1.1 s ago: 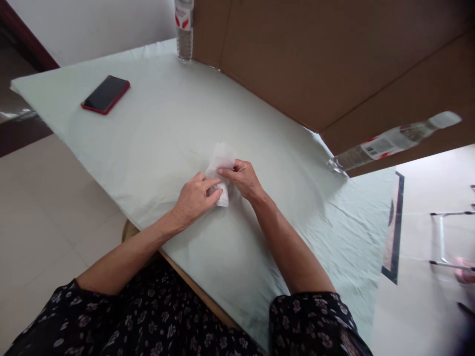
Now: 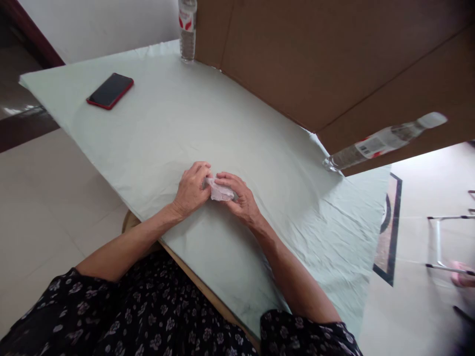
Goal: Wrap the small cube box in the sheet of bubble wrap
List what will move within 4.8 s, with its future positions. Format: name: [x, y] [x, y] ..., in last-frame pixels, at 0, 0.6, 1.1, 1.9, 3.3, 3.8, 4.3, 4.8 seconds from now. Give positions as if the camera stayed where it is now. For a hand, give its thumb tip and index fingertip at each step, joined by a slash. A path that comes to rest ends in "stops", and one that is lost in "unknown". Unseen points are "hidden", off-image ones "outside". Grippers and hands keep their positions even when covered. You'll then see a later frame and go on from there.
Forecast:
small cream cube box with red logo: [213, 187] [215, 193] [214, 188] [215, 187] [212, 177] [214, 178] [214, 177] [219, 173]
sheet of bubble wrap: [220, 189] [217, 184] [216, 183] [215, 180] [212, 177] [213, 179] [213, 178] [216, 173]
left hand: [210, 184]/[211, 180] [213, 187]/[212, 183] [215, 173]/[213, 179] [215, 187]/[214, 162] [211, 171]/[214, 159] [208, 169]/[211, 157] [205, 169]/[207, 152] [201, 166]/[201, 148]
right hand: [217, 195]/[212, 182] [218, 187]/[215, 186] [215, 184]/[217, 174] [222, 170]/[219, 170] [215, 173]/[210, 170] [225, 173]/[225, 159] [208, 189]/[212, 160] [215, 184]/[223, 155]

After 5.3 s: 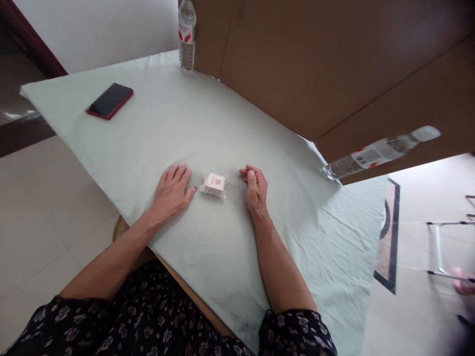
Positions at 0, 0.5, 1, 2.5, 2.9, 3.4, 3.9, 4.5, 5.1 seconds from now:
sheet of bubble wrap: [214, 185] [214, 185] [213, 186] [221, 180] [222, 175] [220, 177] [225, 170] [214, 166] [213, 179]
left hand: [193, 188]/[191, 171] [192, 184]/[191, 167] [205, 172]/[207, 164] [216, 192]/[219, 161] [217, 176]/[217, 173] [215, 168]/[216, 163] [204, 173]/[204, 165] [200, 165]/[198, 149] [202, 180]/[205, 171]
right hand: [248, 170]/[243, 167] [239, 175]/[236, 171] [225, 181]/[221, 178] [232, 153]/[229, 159] [239, 133]/[238, 141] [222, 174]/[230, 167] [240, 160]/[236, 166] [228, 169]/[231, 159] [225, 189]/[222, 179]

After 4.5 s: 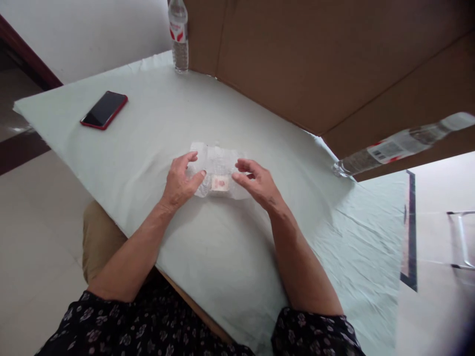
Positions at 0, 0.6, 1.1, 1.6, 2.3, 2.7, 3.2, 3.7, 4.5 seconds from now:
small cream cube box with red logo: [220, 184] [220, 184] [280, 197] [282, 201] [282, 201] [280, 199] [237, 188] [216, 188] [215, 187]
sheet of bubble wrap: [217, 171] [217, 187] stops
left hand: [203, 172]/[199, 154] [205, 187]/[208, 177] [217, 212]/[216, 172] [215, 209]/[213, 172] [205, 217]/[205, 188] [206, 218]/[204, 187] [201, 213]/[201, 183] [198, 213]/[202, 183] [196, 217]/[201, 185]
right hand: [232, 174]/[235, 163] [231, 197]/[227, 185] [277, 201]/[283, 187] [217, 208]/[220, 189] [220, 208]/[220, 193] [277, 206]/[288, 189] [237, 197]/[240, 178] [218, 199]/[220, 176] [219, 200]/[219, 176]

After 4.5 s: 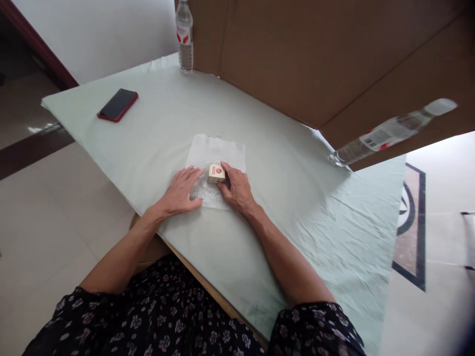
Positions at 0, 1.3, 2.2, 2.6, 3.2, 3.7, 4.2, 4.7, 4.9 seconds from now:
sheet of bubble wrap: [215, 170] [219, 159] [218, 164] [219, 162] [216, 162] [217, 163] [221, 161] [227, 160] [225, 167]
left hand: [199, 199]/[203, 171] [214, 174]/[211, 176] [214, 174]/[207, 176] [212, 172]/[207, 175] [191, 172]/[184, 165] [196, 175]/[191, 178] [203, 172]/[199, 172] [211, 178]/[216, 180] [212, 175]/[214, 177]
right hand: [220, 184]/[220, 164] [227, 173]/[229, 176] [227, 173]/[229, 174] [216, 182]/[209, 182] [212, 181]/[206, 179] [210, 180]/[207, 180] [210, 181]/[206, 177] [221, 181]/[212, 168] [236, 174]/[230, 168]

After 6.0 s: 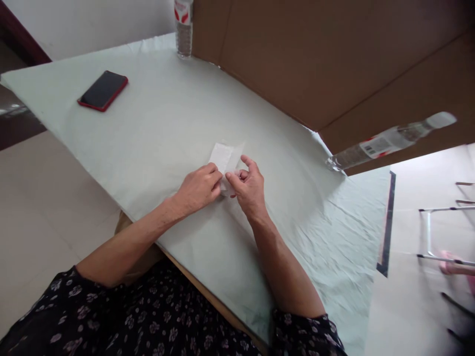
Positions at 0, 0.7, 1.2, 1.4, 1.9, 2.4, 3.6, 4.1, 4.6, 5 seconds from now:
small cream cube box with red logo: hidden hidden hidden hidden hidden [212, 180] [216, 192] [217, 186] stops
sheet of bubble wrap: [226, 166] [220, 163] [219, 163] [219, 165] [218, 163] [222, 170] [217, 183] [218, 182] stops
left hand: [215, 181]/[217, 184] [219, 181]/[220, 171] [215, 183]/[226, 177] [215, 182]/[226, 178] [216, 182]/[225, 176] [214, 183]/[210, 159] [216, 183]/[213, 183] [218, 192]/[216, 178] [217, 192]/[213, 164] [219, 190]/[216, 161]
right hand: [226, 172]/[238, 155] [227, 185]/[224, 159] [229, 172]/[225, 159] [231, 168]/[228, 158] [218, 158]/[225, 161] [223, 164]/[222, 165] [222, 178]/[218, 180] [227, 175]/[229, 166] [214, 187]/[214, 174] [230, 175]/[232, 160]

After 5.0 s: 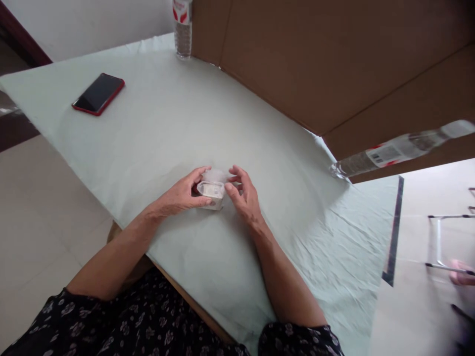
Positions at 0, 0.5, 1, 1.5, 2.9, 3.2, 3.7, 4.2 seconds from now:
left hand: [214, 200]/[213, 168] [213, 194]/[210, 169] [213, 196]/[212, 169] [214, 189]/[215, 178] [204, 179]/[205, 168] [204, 178]/[205, 165] [195, 173]/[197, 168] [198, 176]/[199, 170]
right hand: [225, 185]/[229, 167] [211, 199]/[218, 172] [221, 177]/[221, 167] [219, 179]/[218, 181] [207, 205]/[217, 169] [209, 199]/[218, 170] [234, 182]/[236, 172] [234, 182]/[233, 181]

